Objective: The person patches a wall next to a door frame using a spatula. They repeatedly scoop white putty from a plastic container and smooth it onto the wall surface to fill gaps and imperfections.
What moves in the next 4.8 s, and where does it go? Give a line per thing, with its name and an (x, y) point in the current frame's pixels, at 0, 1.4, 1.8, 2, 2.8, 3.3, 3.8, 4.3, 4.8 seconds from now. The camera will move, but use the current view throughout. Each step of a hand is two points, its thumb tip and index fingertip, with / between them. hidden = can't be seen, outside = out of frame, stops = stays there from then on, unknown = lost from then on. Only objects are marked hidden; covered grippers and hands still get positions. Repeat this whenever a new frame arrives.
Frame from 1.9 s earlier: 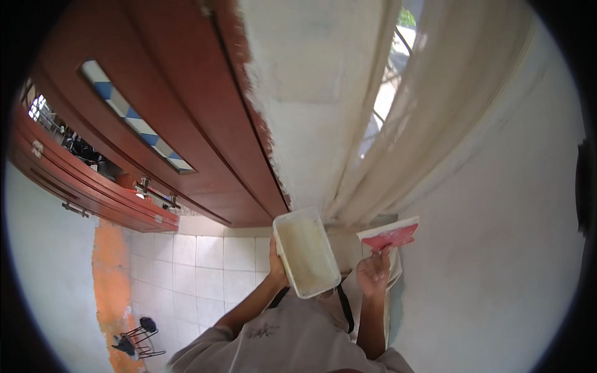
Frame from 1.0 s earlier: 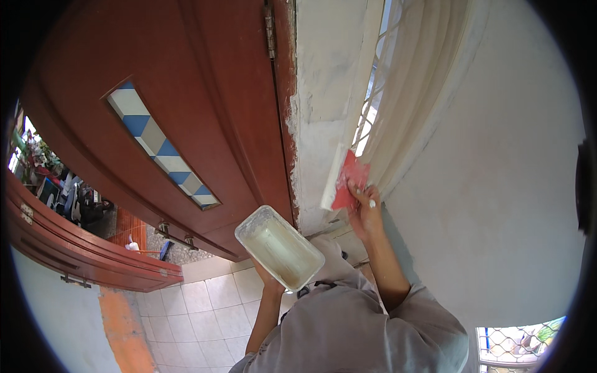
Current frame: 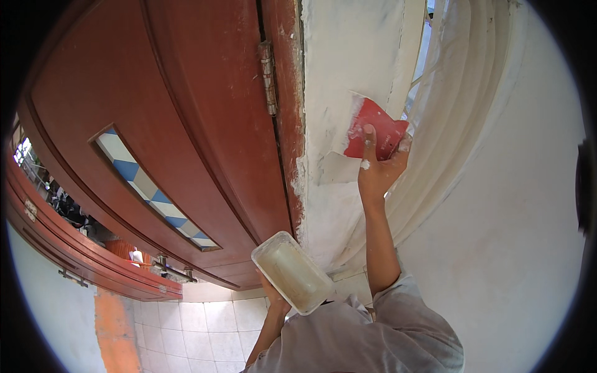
red plastic putty spatula: (372, 130) (363, 156) (345, 159) (364, 160) (358, 173) (361, 160) (347, 167) (336, 184) (346, 192)
left hand: (264, 266)/(280, 254) (255, 273)/(275, 261) (256, 272)/(274, 261) (255, 272)/(273, 261) (252, 272)/(274, 259) (258, 270)/(276, 259) (257, 271)/(278, 259) (254, 275)/(274, 263) (254, 278)/(275, 266)
right hand: (367, 126)/(382, 125) (363, 155)/(377, 154) (340, 158)/(354, 156) (361, 159)/(375, 159) (361, 171)/(376, 170) (355, 159)/(371, 158) (340, 169)/(355, 165) (336, 185)/(348, 183) (347, 191)/(361, 187)

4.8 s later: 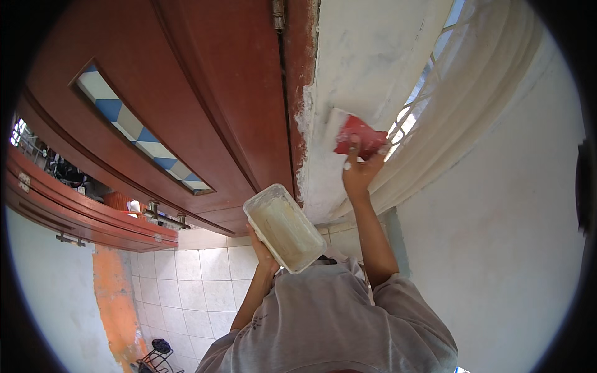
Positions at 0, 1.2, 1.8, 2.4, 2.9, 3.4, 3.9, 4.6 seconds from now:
white rectangular plastic putty container: (285, 228) (280, 230) (275, 231) (271, 232) (267, 232) (266, 230) (266, 229) (270, 229)
red plastic putty spatula: (355, 135) (343, 164) (314, 164) (307, 163) (326, 157) (338, 155) (352, 154) (367, 149)
right hand: (357, 134)/(372, 132) (341, 166)/(349, 166) (313, 161)/(318, 160) (304, 171)/(313, 160) (323, 156)/(327, 157) (330, 152)/(335, 154) (351, 160)/(357, 155) (367, 149)/(374, 150)

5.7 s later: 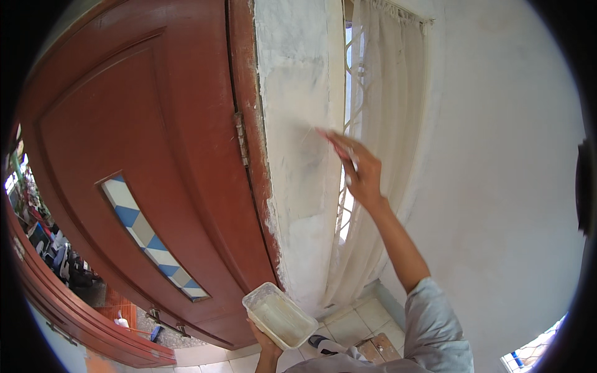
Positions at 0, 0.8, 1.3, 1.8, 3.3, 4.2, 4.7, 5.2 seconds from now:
white rectangular plastic putty container: (280, 316) (276, 343) (280, 342) (272, 345) (278, 348) (264, 324) (277, 314) (274, 312)
red plastic putty spatula: (328, 139) (308, 238) (302, 82) (310, 244) (322, 305) (322, 237) (315, 259) (315, 264)
left hand: (247, 320)/(266, 307) (245, 350)/(262, 335) (247, 349)/(264, 334) (241, 352)/(256, 338) (242, 351)/(256, 339) (238, 329)/(252, 318) (254, 314)/(267, 306) (253, 313)/(267, 305)
right hand: (342, 154)/(333, 134) (320, 255)/(303, 242) (308, 109)/(290, 83) (320, 253)/(302, 242) (335, 301)/(332, 302) (337, 239)/(334, 236) (322, 261)/(322, 259) (319, 263)/(321, 264)

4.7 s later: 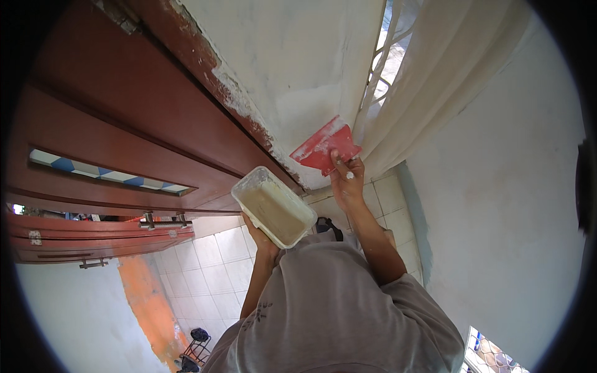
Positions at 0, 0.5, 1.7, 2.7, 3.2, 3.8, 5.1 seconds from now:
white rectangular plastic putty container: (273, 207) (271, 203) (281, 199) (263, 205) (275, 208) (284, 216) (292, 208)
red plastic putty spatula: (326, 145) (330, 143) (337, 163) (335, 185) (302, 205) (282, 214) (304, 204)
left hand: (245, 208)/(263, 195) (245, 206)/(263, 192) (245, 199)/(266, 184) (232, 208)/(252, 194) (237, 206)/(257, 190) (252, 207)/(277, 191) (249, 203)/(272, 186)
right hand: (335, 152)/(337, 148) (334, 143)/(339, 143) (342, 168)/(343, 164) (338, 187)/(341, 186) (315, 218)/(307, 207) (296, 224)/(295, 201) (314, 208)/(318, 191)

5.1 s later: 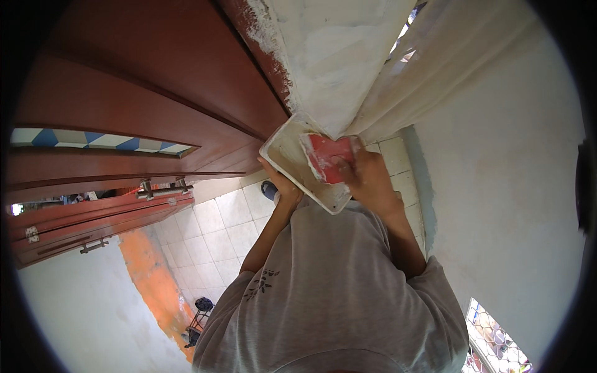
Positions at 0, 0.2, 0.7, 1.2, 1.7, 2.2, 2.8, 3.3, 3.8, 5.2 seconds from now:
white rectangular plastic putty container: (306, 163) (315, 160) (318, 157) (302, 154) (295, 158) (272, 160) (270, 154) (270, 152) (269, 149) (263, 149)
red plastic putty spatula: (326, 157) (313, 154) (311, 152) (352, 143) (375, 100) (341, 56) (341, 52) (362, 58) (369, 85) (377, 69)
left hand: (260, 158)/(283, 140) (267, 154)/(289, 137) (271, 146)/(296, 135) (269, 150)/(291, 137) (260, 153)/(284, 136) (258, 153)/(263, 143) (235, 142)/(263, 136) (237, 141)/(262, 134) (236, 139)/(267, 133) (231, 141)/(260, 133)
right hand: (338, 162)/(342, 143) (323, 159)/(326, 141) (325, 157)/(324, 140) (363, 134)/(361, 121) (377, 116)/(395, 93) (325, 78)/(342, 50) (326, 72)/(347, 47) (348, 73)/(368, 54) (348, 94)/(363, 76) (369, 86)/(377, 74)

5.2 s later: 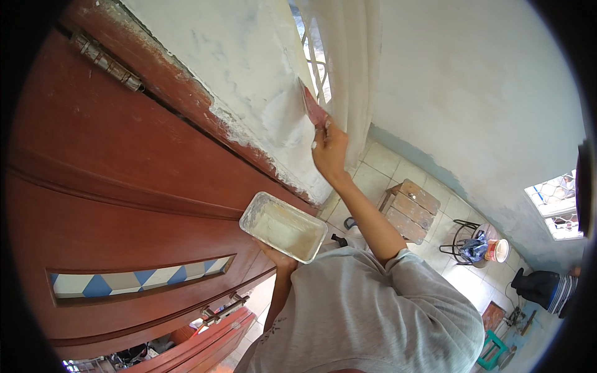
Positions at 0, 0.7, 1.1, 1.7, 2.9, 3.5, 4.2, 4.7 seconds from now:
red plastic putty spatula: (313, 107) (274, 107) (312, 96) (296, 87) (281, 50) (305, 49) (265, 37) (308, 51)
right hand: (318, 123)/(316, 111) (273, 144)/(279, 105) (311, 120)/(310, 100) (294, 114)/(295, 82) (277, 92)/(281, 51) (312, 72)/(312, 52) (266, 86)/(262, 54) (304, 79)/(304, 61)

